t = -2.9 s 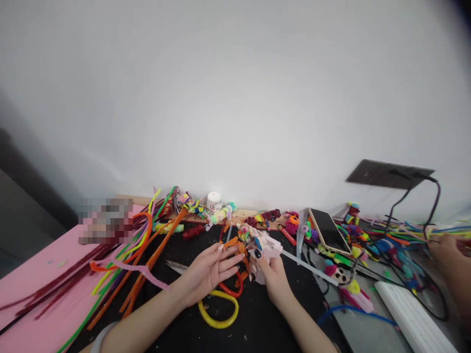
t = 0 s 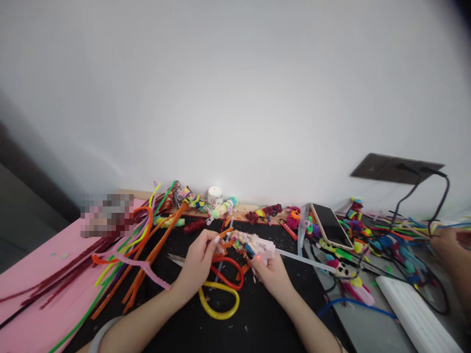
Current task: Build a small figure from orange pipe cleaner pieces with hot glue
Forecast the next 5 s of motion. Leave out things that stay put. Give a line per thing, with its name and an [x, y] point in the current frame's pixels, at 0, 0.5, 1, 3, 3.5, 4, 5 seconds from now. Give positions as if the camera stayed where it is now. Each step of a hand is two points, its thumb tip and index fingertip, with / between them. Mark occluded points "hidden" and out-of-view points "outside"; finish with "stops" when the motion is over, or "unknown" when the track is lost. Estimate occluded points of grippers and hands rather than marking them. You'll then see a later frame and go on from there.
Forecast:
right hand: [250, 255]/[246, 247] [252, 255]/[248, 247] [253, 255]/[251, 259] unknown

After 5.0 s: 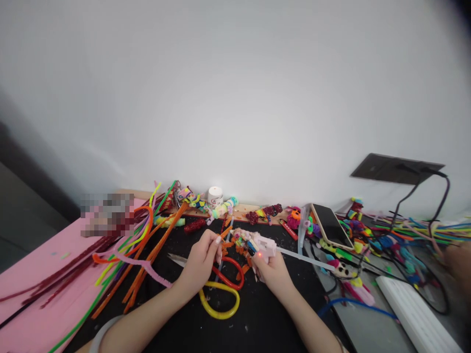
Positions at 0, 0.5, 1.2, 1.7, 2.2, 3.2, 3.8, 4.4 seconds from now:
pale pink hot glue gun: [260, 243] [262, 242] [263, 239] [269, 242] [272, 245] [283, 249] stops
short orange pipe cleaner piece: hidden hidden hidden hidden hidden [238, 241] [246, 232] [254, 243]
right hand: [252, 254]/[251, 260] [253, 252]/[252, 259] [265, 248]/[260, 241] [279, 252]/[273, 239] [288, 258]/[278, 242] [242, 239]/[237, 239] [253, 236]/[243, 228] [257, 237]/[256, 237]

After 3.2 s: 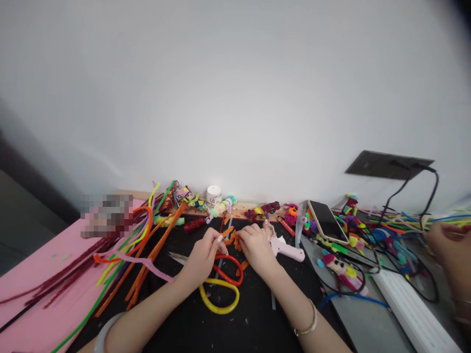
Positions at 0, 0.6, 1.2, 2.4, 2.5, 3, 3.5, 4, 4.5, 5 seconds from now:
short orange pipe cleaner piece: [223, 227] [223, 227] [222, 228] [221, 236] stops
short orange pipe cleaner piece: [237, 238] [244, 229] [252, 240] [237, 244] stops
left hand: [221, 237]/[222, 245] [222, 236]/[220, 245] [224, 239]/[224, 249] [226, 243]/[229, 254] [227, 244]/[230, 254] [228, 245]/[231, 252] [228, 245]/[232, 252] [228, 245]/[232, 252] [229, 250]/[232, 252] [232, 251]/[230, 256]
right hand: [241, 236]/[236, 236] [251, 233]/[242, 226] [254, 233]/[254, 233] [246, 246]/[242, 247] stops

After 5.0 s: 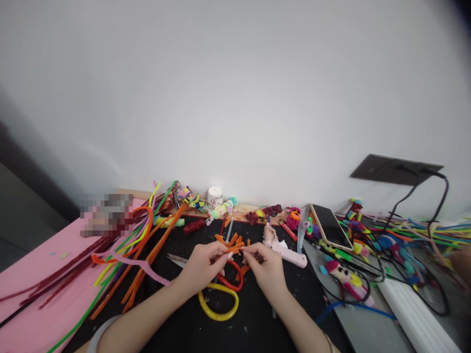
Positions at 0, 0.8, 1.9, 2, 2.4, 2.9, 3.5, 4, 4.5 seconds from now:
short orange pipe cleaner piece: [223, 241] [234, 255] [233, 256] [232, 256] [232, 252] stops
left hand: [232, 255]/[230, 260] [234, 259]/[235, 265] [235, 259]/[234, 259] [234, 259]/[235, 260] [231, 255]/[235, 257] [231, 256]/[235, 251] [231, 256]/[233, 260] [230, 255]/[230, 264] [228, 254]/[231, 259]
right hand: [246, 251]/[242, 254] [246, 247]/[244, 254] [244, 253]/[242, 260] [243, 253]/[240, 260] [240, 255]/[235, 253] [240, 254]/[238, 257] [241, 255]/[239, 259] [240, 256]/[238, 258] [242, 254]/[235, 247]

